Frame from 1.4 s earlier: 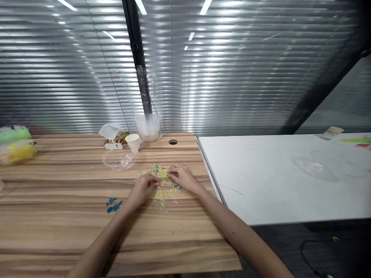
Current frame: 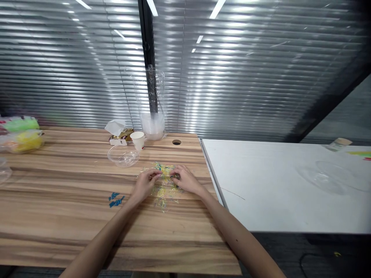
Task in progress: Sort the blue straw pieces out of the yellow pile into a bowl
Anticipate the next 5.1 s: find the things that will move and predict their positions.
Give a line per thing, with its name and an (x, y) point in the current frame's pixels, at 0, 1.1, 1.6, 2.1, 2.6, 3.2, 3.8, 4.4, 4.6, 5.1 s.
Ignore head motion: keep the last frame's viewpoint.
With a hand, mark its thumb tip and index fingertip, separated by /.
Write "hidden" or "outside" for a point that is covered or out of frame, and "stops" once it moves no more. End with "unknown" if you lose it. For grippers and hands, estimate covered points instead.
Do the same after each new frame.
left hand: (160, 175)/(162, 174) (164, 176)/(162, 174) (164, 176)/(163, 175) (163, 176)/(162, 174) (163, 176)/(162, 173) (163, 176)/(162, 174) (164, 177)/(164, 176) (166, 178)/(164, 178) stops

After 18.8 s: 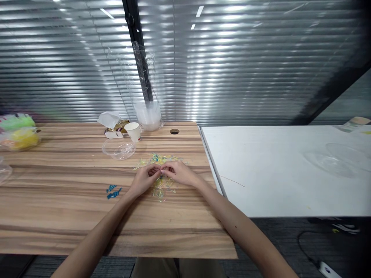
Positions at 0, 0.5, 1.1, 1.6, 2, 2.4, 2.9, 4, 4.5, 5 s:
small blue piece: (161, 170) (161, 170) (161, 170) (161, 169) (160, 166) stops
left hand: (163, 171)/(164, 172) (163, 171)/(165, 171) (163, 171)/(165, 171) (163, 170)/(164, 170) (160, 168)/(161, 167) (159, 167)/(159, 165) (157, 164)/(156, 164) (160, 169)/(157, 163) (158, 166)/(156, 163) (158, 166)/(158, 164)
right hand: (162, 171)/(160, 174) (162, 171)/(160, 173) (163, 171)/(160, 173) (163, 170)/(160, 172) (162, 170)/(157, 168) (162, 170)/(156, 167) (163, 170)/(154, 164) (164, 168)/(156, 165) stops

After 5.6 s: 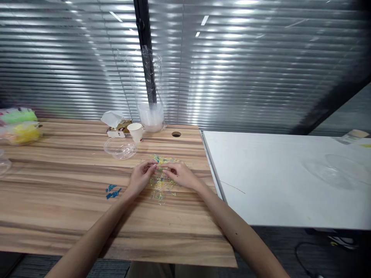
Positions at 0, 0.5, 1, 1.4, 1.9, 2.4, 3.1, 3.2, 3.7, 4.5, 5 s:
small blue piece: (157, 164) (159, 166) (161, 168) (161, 169) (155, 166) (134, 173) (118, 183) stops
small blue piece: hidden hidden hidden hidden (161, 179) (161, 179) (161, 179) (161, 179) (161, 179) (160, 179) (122, 173)
left hand: (159, 165)/(158, 164) (160, 167)/(159, 166) (162, 170)/(161, 169) (162, 170)/(161, 170) (157, 166)/(152, 166) (136, 174)/(133, 177) (117, 182)/(118, 184) (123, 175)/(123, 177) (159, 176)/(162, 179) (157, 177)/(160, 180) (121, 172)/(122, 174)
right hand: (165, 171)/(158, 168) (164, 173)/(157, 172) (165, 173)/(157, 172) (165, 173)/(158, 173) (165, 171)/(158, 171) (165, 171)/(159, 170) (165, 171)/(159, 171) (165, 171)/(159, 170) (165, 170)/(159, 167) (167, 168)/(162, 165) (181, 169)/(177, 171)

